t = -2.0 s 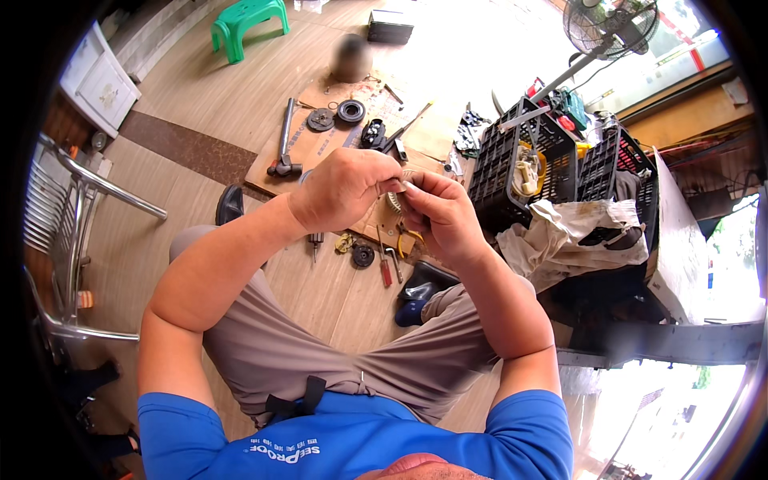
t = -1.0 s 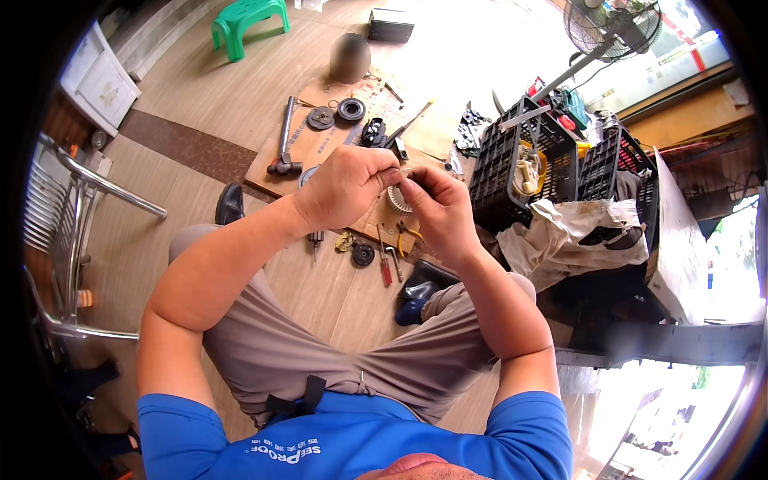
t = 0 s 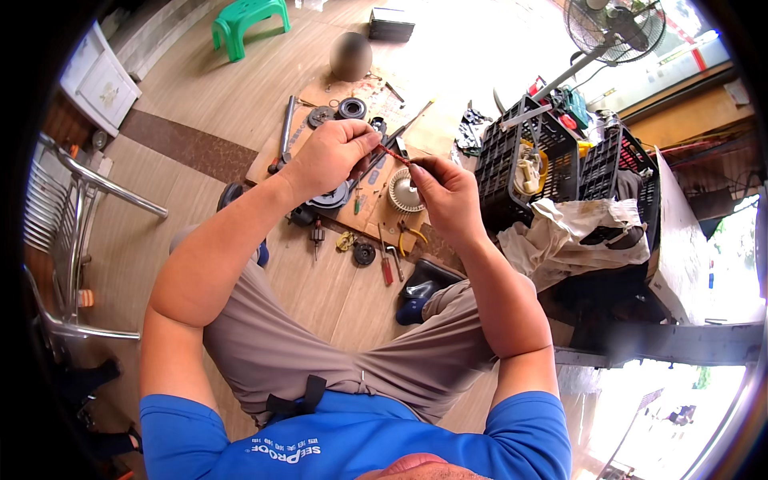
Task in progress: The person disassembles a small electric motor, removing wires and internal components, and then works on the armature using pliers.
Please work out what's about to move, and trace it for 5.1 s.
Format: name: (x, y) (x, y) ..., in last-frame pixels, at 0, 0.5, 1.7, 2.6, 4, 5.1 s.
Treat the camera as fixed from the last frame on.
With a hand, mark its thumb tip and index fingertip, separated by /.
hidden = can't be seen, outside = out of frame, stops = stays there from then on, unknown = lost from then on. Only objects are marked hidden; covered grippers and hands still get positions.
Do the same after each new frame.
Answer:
left hand: (379, 137)/(379, 153) (385, 143)/(384, 157) (381, 141)/(381, 152) (347, 191)/(341, 174) (321, 184)/(327, 165) (337, 171)/(330, 163)
right hand: (410, 169)/(404, 169) (400, 179)/(398, 175) (405, 174)/(408, 172) (470, 219)/(478, 225) (447, 224)/(444, 226) (344, 292)/(350, 290)

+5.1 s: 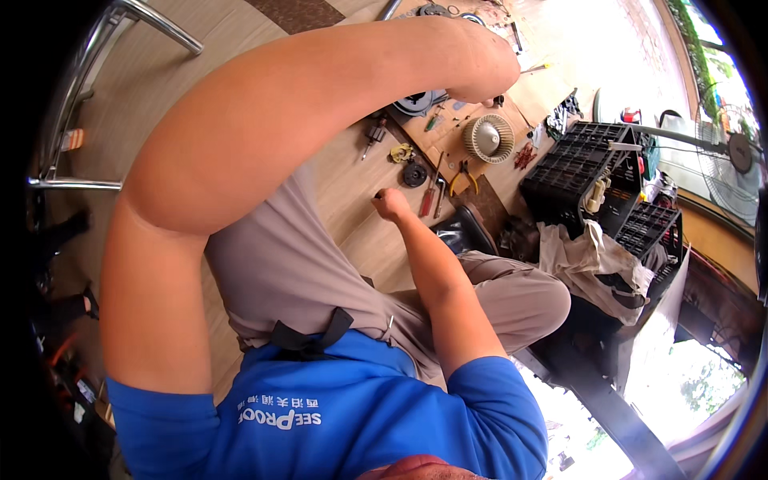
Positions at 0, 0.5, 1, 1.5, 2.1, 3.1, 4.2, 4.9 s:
motor armature with shaft and copper commutator: (377, 133) (377, 133) (377, 133) (386, 131) (399, 128) (513, 168) stops
left hand: (479, 101)/(471, 84) (482, 97)/(475, 83) (462, 99)/(465, 93) (467, 122)/(462, 109) (481, 110)/(476, 91) (498, 135)/(495, 152) (503, 148)/(505, 157) (504, 155)/(506, 155)
right hand: (370, 201)/(375, 200) (363, 191)/(370, 192) (376, 192)/(382, 193) (365, 133)/(383, 130) (400, 133)/(396, 122) (521, 162)/(496, 161) (492, 185)/(499, 159) (487, 188)/(500, 157)

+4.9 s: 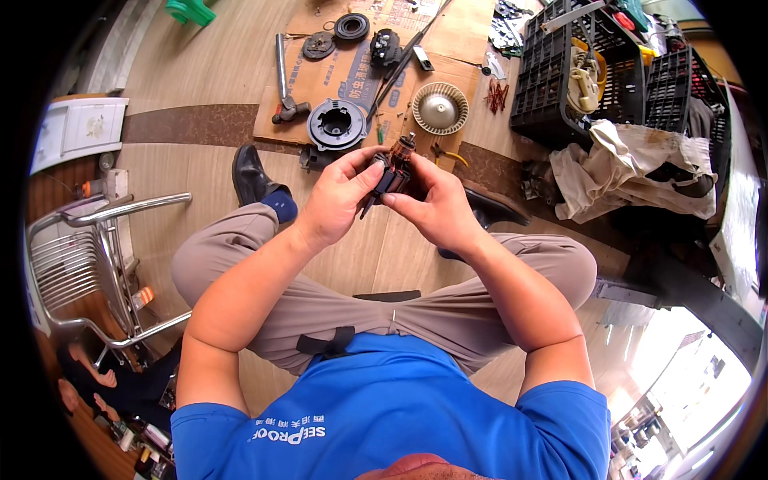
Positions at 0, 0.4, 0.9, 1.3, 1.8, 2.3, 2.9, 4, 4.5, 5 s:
motor armature with shaft and copper commutator: (388, 176) (387, 178) (387, 176) (389, 171) (384, 176) (380, 176) (382, 178) (375, 170) (361, 165) (376, 180)
left hand: (376, 162)/(392, 152) (375, 165)/(388, 154) (385, 179)/(384, 150) (390, 185)/(384, 149) (381, 167)/(385, 148) (381, 167)/(380, 155) (371, 167)/(374, 160) (326, 146)/(365, 142) (309, 145)/(355, 140) (319, 145)/(364, 142)
right hand: (386, 200)/(391, 156) (393, 197)/(388, 157) (398, 198)/(385, 160) (409, 189)/(398, 155) (397, 193)/(387, 161) (399, 193)/(388, 169) (390, 197)/(381, 173) (389, 199)/(384, 170) (392, 199)/(385, 175) (391, 203)/(384, 179)

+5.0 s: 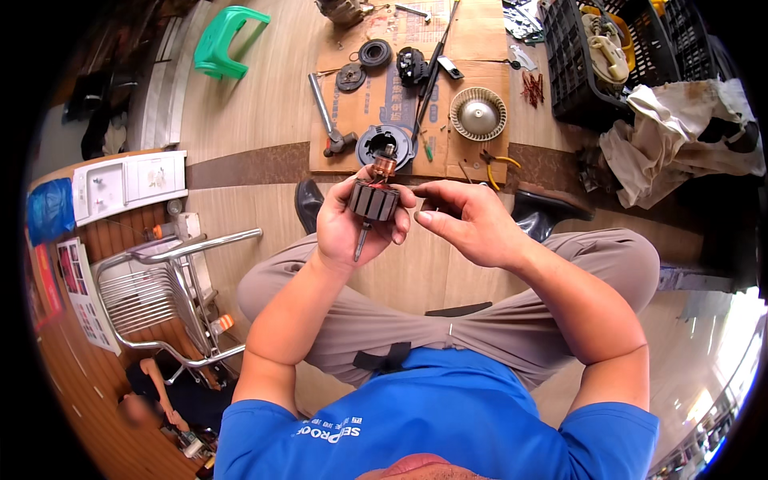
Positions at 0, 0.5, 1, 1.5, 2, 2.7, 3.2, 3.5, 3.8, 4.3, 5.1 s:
motor armature with shaft and copper commutator: (374, 200) (392, 209) (384, 184) (388, 189) (391, 193) (395, 191) (391, 191) (392, 191) (392, 190) (392, 192) (384, 197)
left hand: (346, 174)/(386, 164) (362, 183)/(398, 177) (348, 168)/(397, 177) (354, 171)/(400, 186) (357, 170)/(404, 187) (373, 189)/(383, 173) (391, 206)/(378, 177) (395, 203)/(383, 173) (401, 206)/(380, 171) (404, 210)/(380, 173) (355, 185)/(382, 165)
right hand: (422, 218)/(416, 196) (422, 217)/(411, 202) (430, 204)/(426, 182) (423, 213)/(417, 185) (424, 216)/(417, 185) (425, 220)/(412, 174) (425, 223)/(412, 175) (424, 228)/(413, 174) (424, 229)/(415, 175) unknown

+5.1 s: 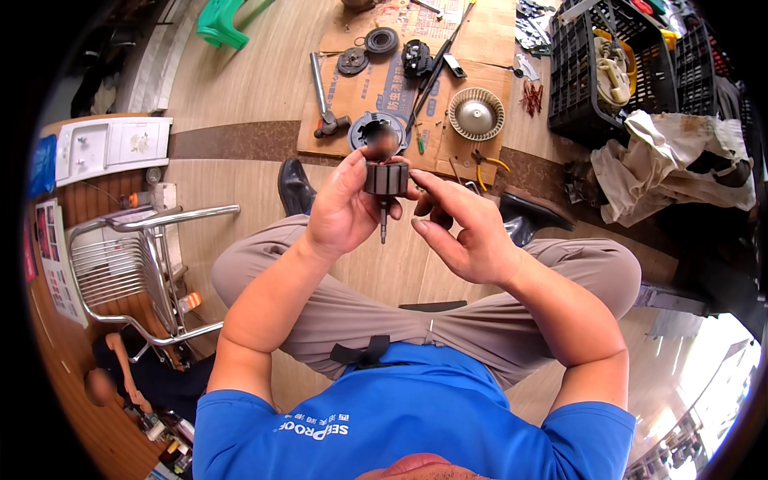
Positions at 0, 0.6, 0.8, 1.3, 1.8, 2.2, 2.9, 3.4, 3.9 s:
motor armature with shaft and copper commutator: (386, 179) (377, 196) (378, 205) (384, 190) (382, 184) (384, 183) (388, 186) (390, 189) (365, 168)
left hand: (360, 162)/(388, 147) (343, 166)/(397, 166) (350, 179)/(401, 174) (352, 155)/(402, 162) (348, 151)/(400, 158) (349, 152)/(399, 163) (355, 152)/(403, 165) (361, 157)/(404, 162) (326, 142)/(388, 160)
right hand: (422, 228)/(414, 169) (426, 232)/(417, 181) (427, 233)/(416, 180) (428, 227)/(417, 176) (429, 225)/(419, 181) (429, 224)/(419, 183) (430, 224)/(419, 185) (431, 223)/(421, 184) (467, 165)/(470, 148)

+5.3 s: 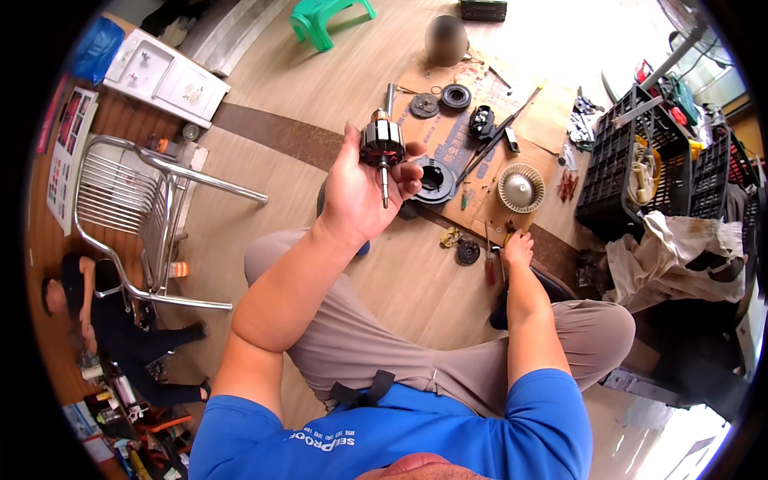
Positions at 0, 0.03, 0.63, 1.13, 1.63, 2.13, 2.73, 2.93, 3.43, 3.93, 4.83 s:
motor armature with shaft and copper commutator: (382, 142) (380, 141) (366, 138) (404, 164) (437, 167) (455, 191) (449, 192) (445, 191) (444, 201) (436, 201) (434, 217)
yellow-handled cutting pliers: (511, 229) (511, 229) (510, 230) (492, 200) (543, 170) (526, 172) (517, 179) (513, 179) (512, 183) (504, 197) (503, 225)
left hand: (346, 129)/(397, 129) (344, 129)/(394, 129) (335, 127)/(380, 131) (370, 124)/(440, 124) (406, 129)/(470, 138) (447, 183)/(461, 151) (476, 210)/(456, 177) (478, 211)/(447, 174) (461, 218)/(444, 180) (460, 219)/(436, 183) (450, 233)/(435, 200)
right hand: (508, 246)/(523, 229) (510, 244)/(523, 229) (503, 246)/(515, 238) (508, 208)/(487, 194) (534, 194)/(526, 160) (520, 191)/(533, 150) (516, 196)/(528, 154) (512, 197)/(524, 155) (512, 200)/(524, 160) (504, 213)/(513, 180) (497, 250)/(507, 226)

